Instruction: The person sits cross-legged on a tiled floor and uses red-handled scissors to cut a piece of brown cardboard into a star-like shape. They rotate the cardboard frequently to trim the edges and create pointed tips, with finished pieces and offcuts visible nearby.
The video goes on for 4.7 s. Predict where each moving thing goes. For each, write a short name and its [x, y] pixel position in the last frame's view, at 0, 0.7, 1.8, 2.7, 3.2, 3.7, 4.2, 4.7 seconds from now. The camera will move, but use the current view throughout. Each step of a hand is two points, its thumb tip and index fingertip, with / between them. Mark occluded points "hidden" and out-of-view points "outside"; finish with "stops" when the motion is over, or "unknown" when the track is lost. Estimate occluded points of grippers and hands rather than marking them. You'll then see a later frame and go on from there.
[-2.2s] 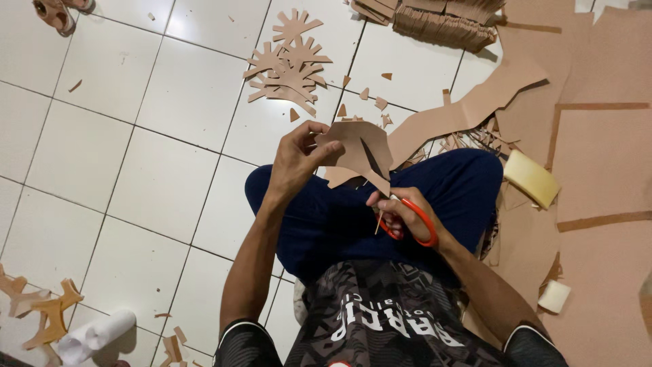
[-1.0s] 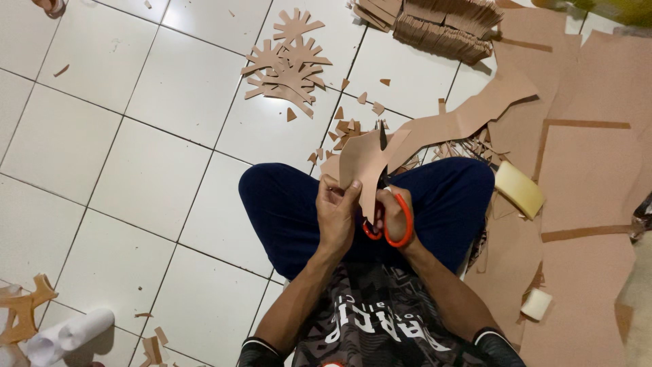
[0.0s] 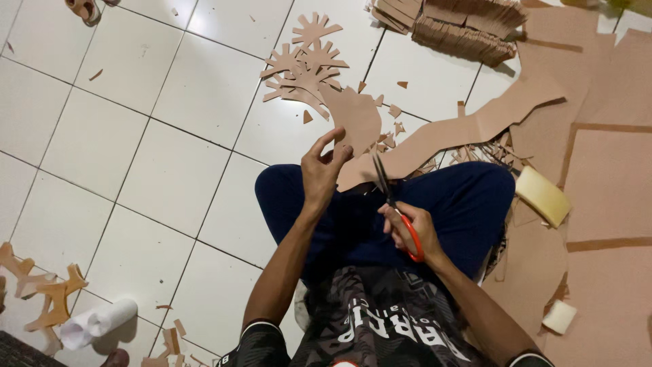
red-handled scissors: [394, 207] [392, 208] [394, 203] [401, 197] [400, 199] [428, 177] [394, 210] [391, 214]
brown cardboard star cutout: [354, 118] [369, 133] [369, 155] [379, 172] [384, 173] [379, 171] [353, 139] [356, 145]
left hand: [352, 146]/[342, 127] [363, 169]/[355, 148] [368, 178]/[364, 167] [358, 177]/[351, 179] [368, 185]/[360, 184] [367, 175]/[357, 158] [347, 159]/[350, 151] [351, 170]/[350, 154]
right hand: [385, 208]/[379, 213] [379, 207]/[382, 217] [390, 208]/[379, 215] [398, 202]/[386, 209] [392, 197]/[393, 217] [398, 174]/[408, 161] [384, 210]/[378, 207] [379, 216]/[381, 224]

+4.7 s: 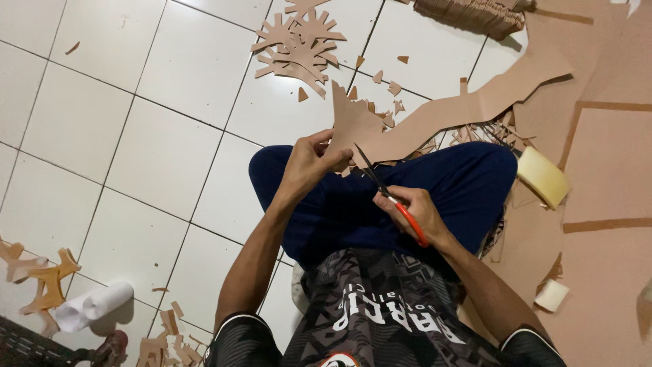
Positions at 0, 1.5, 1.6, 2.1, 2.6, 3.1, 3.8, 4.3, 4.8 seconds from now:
red-handled scissors: [390, 197] [394, 189] [395, 188] [394, 184] [395, 186] [423, 166] [424, 157] [384, 186] [385, 177]
brown cardboard star cutout: [354, 124] [360, 155] [362, 155] [370, 164] [378, 161] [369, 167] [390, 130] [352, 89] [366, 106]
left hand: [349, 152]/[348, 134] [358, 158]/[353, 144] [355, 154]/[352, 143] [358, 165]/[345, 167] [368, 168]/[356, 174] [363, 168]/[357, 145] [385, 152]/[381, 133] [350, 115]/[338, 93] [359, 138]/[349, 114]
right hand: [377, 199]/[379, 208] [390, 197]/[376, 202] [393, 196]/[380, 203] [396, 185]/[379, 199] [382, 187]/[381, 199] [407, 159]/[398, 159] [397, 146]/[408, 131] [378, 186]/[369, 191] [373, 179]/[367, 172]

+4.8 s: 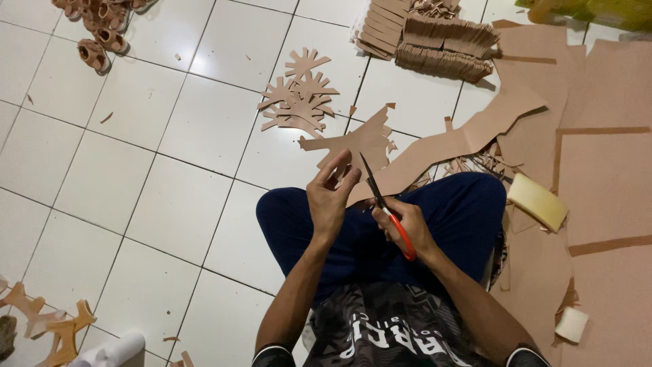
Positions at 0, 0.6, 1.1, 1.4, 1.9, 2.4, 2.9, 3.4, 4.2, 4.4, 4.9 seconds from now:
red-handled scissors: [385, 208] [389, 211] [390, 218] [390, 219] [388, 217] [391, 214] [388, 211] [388, 209] [400, 208] [411, 192] [394, 207]
brown cardboard star cutout: [361, 145] [360, 153] [370, 182] [372, 182] [366, 182] [362, 188] [369, 190] [367, 191] [355, 199] [379, 184] [348, 143]
left hand: [357, 173]/[346, 152] [354, 174]/[312, 138] [360, 180]/[365, 161] [359, 182]/[362, 166] [358, 180]/[358, 174] [357, 187]/[350, 187] [364, 194]/[359, 187] [361, 188]/[355, 179] [364, 201]/[361, 179] [364, 188]/[356, 167] [347, 159]/[339, 144]
right hand: [373, 210]/[369, 205] [377, 213]/[381, 218] [379, 222]/[380, 232] [384, 225]/[371, 229] [384, 224]/[376, 230] [387, 220]/[388, 234] [384, 205]/[378, 222] [379, 208]/[369, 209] [383, 213]/[385, 217] [385, 192]/[391, 179] [381, 209]/[380, 201]

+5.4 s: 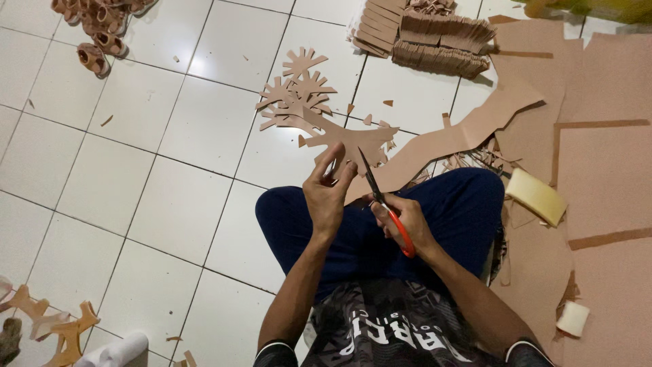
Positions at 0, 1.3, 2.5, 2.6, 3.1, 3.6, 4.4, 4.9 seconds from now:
red-handled scissors: [383, 203] [389, 206] [391, 206] [391, 204] [390, 204] [416, 183] [412, 178] [406, 192]
brown cardboard star cutout: [351, 143] [360, 174] [369, 191] [370, 191] [379, 186] [377, 202] [370, 168] [361, 175]
left hand: [353, 167]/[339, 143] [355, 180]/[334, 149] [361, 179]/[359, 169] [362, 179]/[356, 178] [363, 181]/[356, 182] [370, 195]/[367, 182] [372, 177]/[369, 165] [367, 182]/[360, 168]
right hand: [374, 204]/[367, 201] [379, 211]/[375, 220] [390, 210]/[391, 229] [389, 204]/[388, 224] [381, 200]/[380, 215] [406, 178]/[391, 182] [384, 174]/[381, 174] [381, 187]/[380, 187]

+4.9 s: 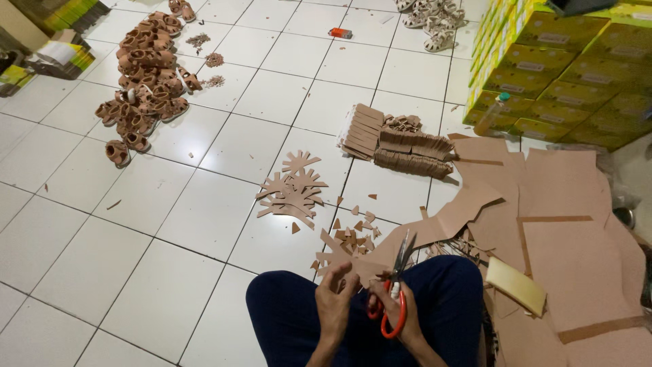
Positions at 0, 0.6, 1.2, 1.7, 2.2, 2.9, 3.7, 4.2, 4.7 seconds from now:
red-handled scissors: [395, 282] [370, 311] [375, 303] [382, 300] [377, 306] [371, 297] [375, 303] [377, 300] [376, 294]
brown cardboard star cutout: [352, 265] [326, 257] [363, 269] [313, 241] [328, 256] [333, 242] [335, 255] [344, 269] [348, 280]
left hand: [358, 272]/[351, 259] [322, 266]/[324, 254] [369, 289]/[367, 264] [318, 263]/[314, 244] [335, 270]/[328, 255] [346, 265]/[336, 248] [334, 263]/[303, 234] [340, 273]/[323, 248] [338, 281]/[333, 269]
right hand: [372, 278]/[370, 277] [355, 314]/[361, 299] [378, 297]/[353, 300] [368, 301]/[373, 293] [364, 306]/[367, 305] [363, 302]/[359, 297] [365, 308]/[364, 310] [370, 306]/[364, 314] [371, 301]/[370, 315]

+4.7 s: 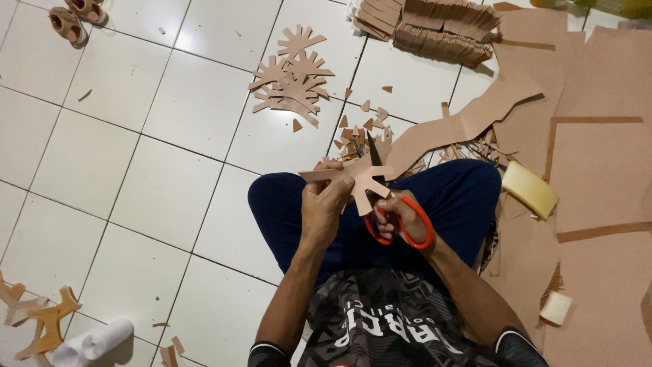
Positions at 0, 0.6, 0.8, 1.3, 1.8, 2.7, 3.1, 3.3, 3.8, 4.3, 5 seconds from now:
red-handled scissors: [387, 193] [388, 196] [389, 195] [386, 198] [393, 202] [396, 216] [375, 206] [375, 200] [379, 203] [377, 212] [370, 212]
brown cardboard star cutout: [357, 177] [378, 181] [380, 182] [385, 183] [306, 80] [301, 80] stops
long wavy cardboard strip: [445, 129] [445, 129] [445, 129] [445, 129] [445, 129] [408, 116] [394, 141] [393, 148] stops
left hand: [347, 179]/[341, 166] [364, 176]/[361, 161] [371, 170]/[363, 149] [371, 173]/[362, 152] [311, 80]/[283, 68] [342, 121]/[329, 107] [350, 155]/[332, 135] [355, 157]/[336, 137] [356, 168]/[339, 145] [341, 163]/[336, 145] [348, 190]/[342, 172]
right hand: [381, 200]/[379, 213] [387, 191]/[382, 208] [383, 194]/[378, 207] [379, 194]/[371, 210] [383, 199]/[377, 209] [385, 211]/[378, 222] [366, 199]/[351, 203] [365, 192]/[351, 196] [370, 199]/[366, 213] [365, 207]/[363, 220] [357, 196]/[354, 213]

